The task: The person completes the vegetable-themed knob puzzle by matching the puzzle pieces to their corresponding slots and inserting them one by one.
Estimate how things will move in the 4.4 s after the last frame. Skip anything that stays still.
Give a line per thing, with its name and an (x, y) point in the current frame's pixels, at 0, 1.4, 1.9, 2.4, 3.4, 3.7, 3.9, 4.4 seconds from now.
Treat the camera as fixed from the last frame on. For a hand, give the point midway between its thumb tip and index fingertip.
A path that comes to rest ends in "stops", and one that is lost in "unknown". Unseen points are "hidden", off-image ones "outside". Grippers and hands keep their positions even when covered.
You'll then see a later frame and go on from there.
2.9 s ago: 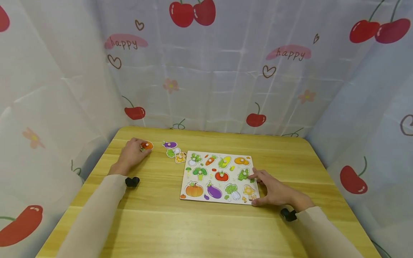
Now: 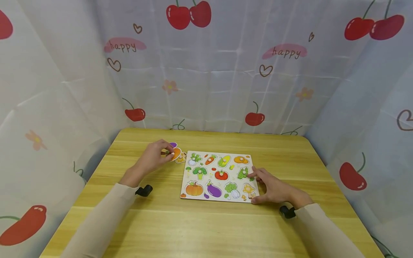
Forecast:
orange pumpkin puzzle piece: (176, 153) (195, 186) (197, 188) stops
left hand: (175, 156) (195, 185) (197, 189) stops

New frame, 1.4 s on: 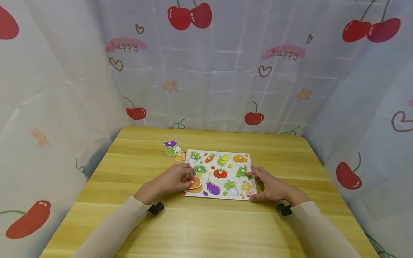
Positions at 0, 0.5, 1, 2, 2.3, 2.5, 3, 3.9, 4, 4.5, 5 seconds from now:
left hand: (195, 183) (196, 186) (196, 187) (196, 189) (197, 189) (197, 188) (197, 188) (189, 163) (187, 160) (177, 149) (174, 142)

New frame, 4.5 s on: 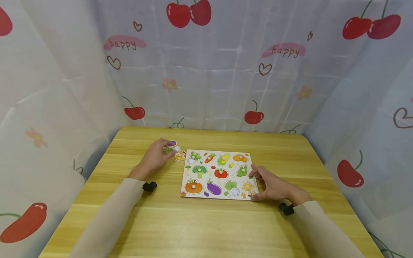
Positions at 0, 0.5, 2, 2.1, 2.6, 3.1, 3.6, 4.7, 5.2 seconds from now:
purple eggplant puzzle piece: (172, 143) (170, 143) (170, 142) (170, 141) (176, 144) (184, 147) (193, 154) (203, 177) (209, 185)
left hand: (177, 149) (173, 142) (170, 142) (170, 142) (176, 144) (183, 148) (192, 154) (204, 177) (210, 182)

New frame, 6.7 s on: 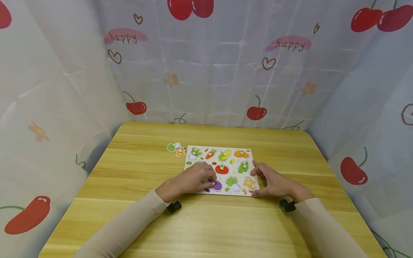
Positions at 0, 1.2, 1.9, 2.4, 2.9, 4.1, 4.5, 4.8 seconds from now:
left hand: (217, 184) (217, 185) (213, 175) (202, 161) (187, 149) (176, 146) (177, 145) (179, 145)

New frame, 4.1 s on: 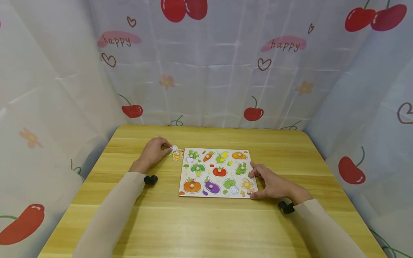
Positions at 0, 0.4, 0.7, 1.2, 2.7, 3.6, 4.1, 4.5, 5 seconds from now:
green and white cabbage puzzle piece: (172, 149) (173, 148) (176, 148) (182, 149) (214, 170) (223, 179) (228, 183) (230, 185) (231, 188)
left hand: (173, 149) (173, 147) (176, 147) (183, 148) (215, 169) (226, 177) (230, 179) (232, 182) (235, 185)

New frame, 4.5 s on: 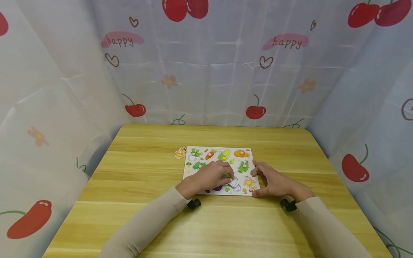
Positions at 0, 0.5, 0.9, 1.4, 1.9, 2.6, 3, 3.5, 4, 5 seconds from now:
left hand: (234, 180) (237, 183) (239, 185) (239, 185) (239, 185) (238, 185) (234, 178) (220, 169) (199, 157) (184, 154)

